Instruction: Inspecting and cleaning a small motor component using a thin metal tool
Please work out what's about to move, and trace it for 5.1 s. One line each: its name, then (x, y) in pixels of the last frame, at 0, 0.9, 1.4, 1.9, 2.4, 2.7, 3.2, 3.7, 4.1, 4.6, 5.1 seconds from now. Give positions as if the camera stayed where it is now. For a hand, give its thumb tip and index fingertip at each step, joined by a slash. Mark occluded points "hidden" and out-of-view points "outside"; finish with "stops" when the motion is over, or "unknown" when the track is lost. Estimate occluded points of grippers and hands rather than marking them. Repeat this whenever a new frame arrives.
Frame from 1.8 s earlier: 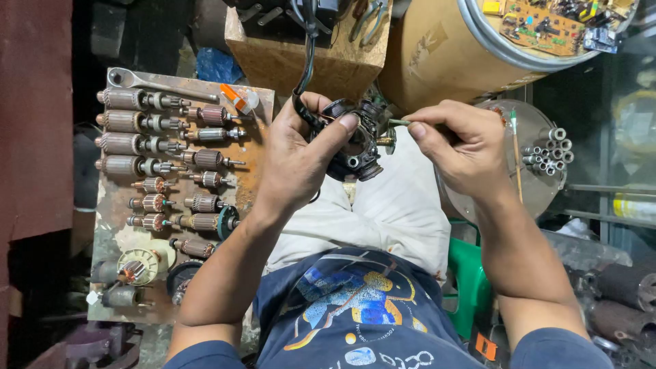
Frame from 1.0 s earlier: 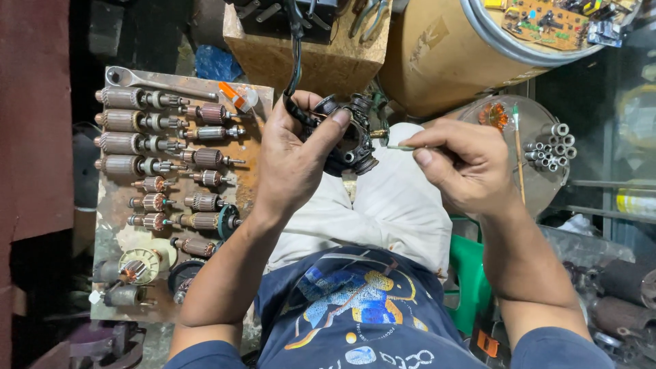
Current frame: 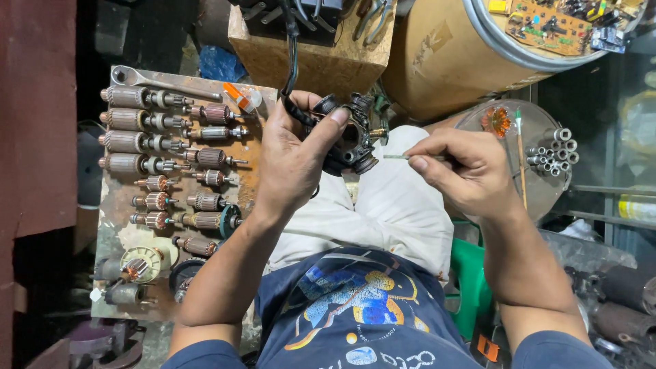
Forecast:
black motor stator with cable: (346, 134) (347, 139) (348, 140) (350, 143) (347, 145) (345, 140) (345, 144) (348, 147) stops
thin metal tool: (404, 158) (400, 163) (403, 162) (409, 155) (408, 136) (398, 167) (402, 159) (407, 147) (404, 161) (409, 151) (409, 145)
left hand: (347, 115)/(331, 110) (347, 119)/(333, 114) (349, 120)/(333, 115) (345, 121)/(333, 119) (347, 119)/(336, 118) (344, 114)/(332, 116) (342, 118)/(330, 118) (350, 125)/(338, 121) stops
right hand: (414, 158)/(411, 163) (410, 164)/(409, 168) (414, 165)/(411, 165) (418, 157)/(416, 159) (418, 140)/(413, 138) (410, 169)/(403, 168) (411, 164)/(407, 162) (416, 149)/(410, 146) (415, 166)/(410, 162) (421, 156)/(415, 153) (419, 148)/(413, 145)

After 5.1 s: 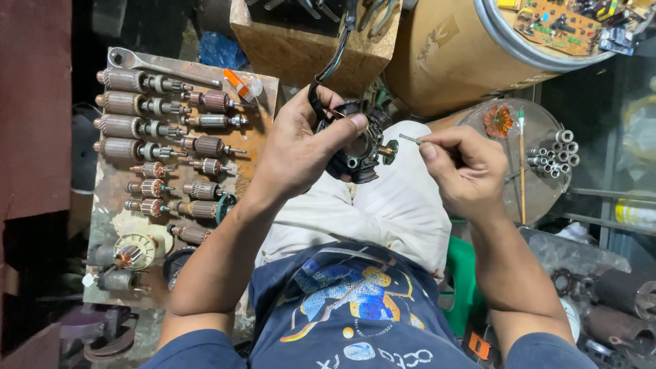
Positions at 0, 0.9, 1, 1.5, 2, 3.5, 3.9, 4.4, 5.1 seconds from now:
black motor stator with cable: (356, 141) (351, 135) (345, 135) (340, 138) (351, 149) (353, 137) (351, 128) (359, 137) (356, 138)
thin metal tool: (417, 140) (411, 178) (410, 182) (446, 133) (437, 121) (435, 114) (397, 145) (424, 123) (415, 138)
left hand: (359, 117)/(346, 114) (351, 110)/(340, 107) (346, 108)/(338, 106) (331, 115)/(334, 111) (348, 128)/(347, 121) (358, 116)/(345, 109) (350, 105)/(337, 100) (367, 121)/(350, 112) (359, 121)/(342, 112)
right hand: (427, 144)/(421, 140) (422, 181)/(416, 180) (421, 184)/(416, 185) (459, 145)/(463, 138) (449, 131)/(453, 125) (449, 123)/(444, 117) (402, 149)/(399, 152) (437, 131)/(431, 127) (427, 143)/(421, 141)

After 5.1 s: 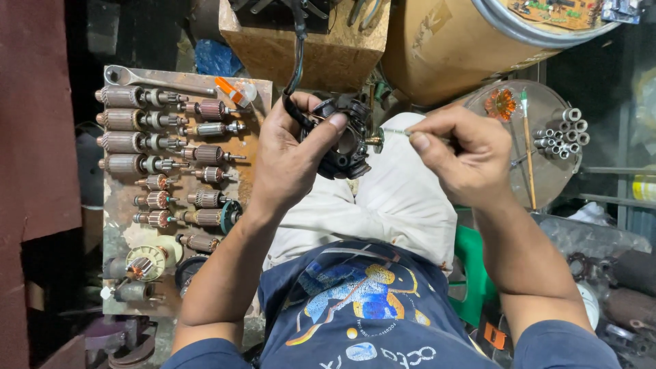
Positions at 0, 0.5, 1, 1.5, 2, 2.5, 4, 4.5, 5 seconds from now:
black motor stator with cable: (343, 137) (340, 133) (341, 135) (339, 138) (338, 145) (340, 151) stops
thin metal tool: (404, 132) (398, 160) (393, 161) (394, 159) (397, 152) (397, 150) (388, 142) (393, 140) (391, 137)
left hand: (344, 120)/(328, 112) (339, 113)/(324, 107) (338, 112)/(325, 109) (336, 118)/(323, 114) (334, 128)/(322, 124) (334, 132)/(323, 129) (332, 136)/(323, 133) stops
right hand: (416, 136)/(410, 134) (409, 162)/(406, 161) (403, 163)/(401, 167) (405, 162)/(400, 164) (408, 153)/(404, 153) (405, 152)/(400, 152) (398, 144)/(393, 146) (404, 142)/(398, 142) (403, 138)/(394, 138)

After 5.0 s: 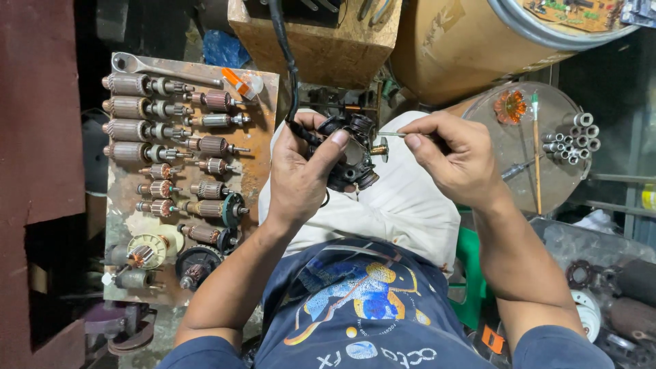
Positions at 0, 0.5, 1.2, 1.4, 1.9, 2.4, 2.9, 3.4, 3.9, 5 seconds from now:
thin metal tool: (400, 134) (395, 137) (402, 143) (394, 151) (397, 161) (403, 156) (401, 144) (398, 141) (399, 151) (396, 145)
right hand: (412, 136)/(402, 135) (407, 138)/(398, 139) (414, 144)/(407, 144) (406, 151)/(397, 154) (411, 161)/(404, 164) (414, 157)/(407, 156) (412, 144)/(406, 146) (409, 143)/(403, 145) (412, 152)/(405, 151) (407, 148)/(403, 149)

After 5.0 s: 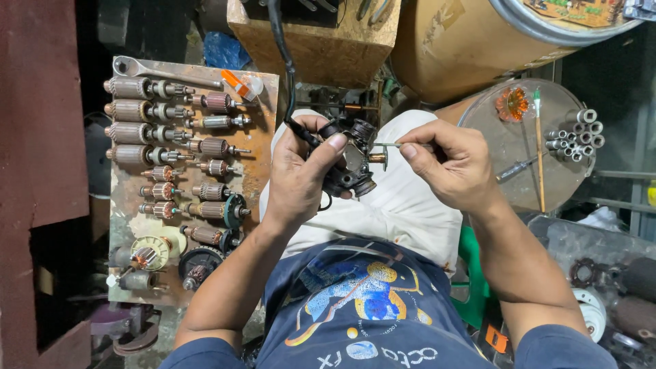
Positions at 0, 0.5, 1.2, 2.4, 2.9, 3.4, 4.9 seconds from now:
thin metal tool: (395, 145) (395, 157) (389, 160) (392, 157) (393, 153) (396, 150) (390, 163)
left hand: (339, 136)/(332, 132) (332, 136)/(323, 128) (331, 132)/(321, 127) (333, 134)/(321, 126) (335, 134)/(328, 130) (338, 140)/(326, 134) (331, 132)/(323, 127)
right hand: (406, 147)/(402, 149) (408, 157)/(401, 158) (401, 164)/(394, 165) (404, 158)/(397, 159) (401, 155)/(396, 159) (410, 150)/(405, 152) (405, 165)/(400, 168)

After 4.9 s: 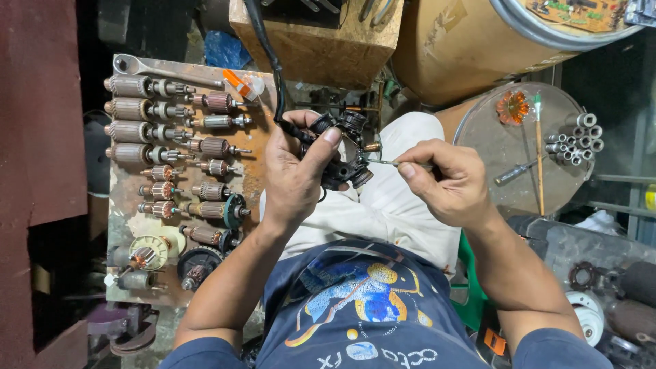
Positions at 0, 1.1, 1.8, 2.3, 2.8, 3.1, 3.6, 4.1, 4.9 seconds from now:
black motor stator with cable: (342, 150) (345, 153) (350, 158) (348, 155) (349, 155) (349, 157) stops
thin metal tool: (391, 163) (395, 161) (395, 144) (395, 145) (394, 152) (398, 144) stops
right hand: (405, 165)/(400, 168) (409, 161)/(404, 165) (407, 147)/(400, 148) (406, 148)/(400, 147) (404, 152)/(397, 155) (411, 148)/(405, 147) (406, 144)/(400, 146) stops

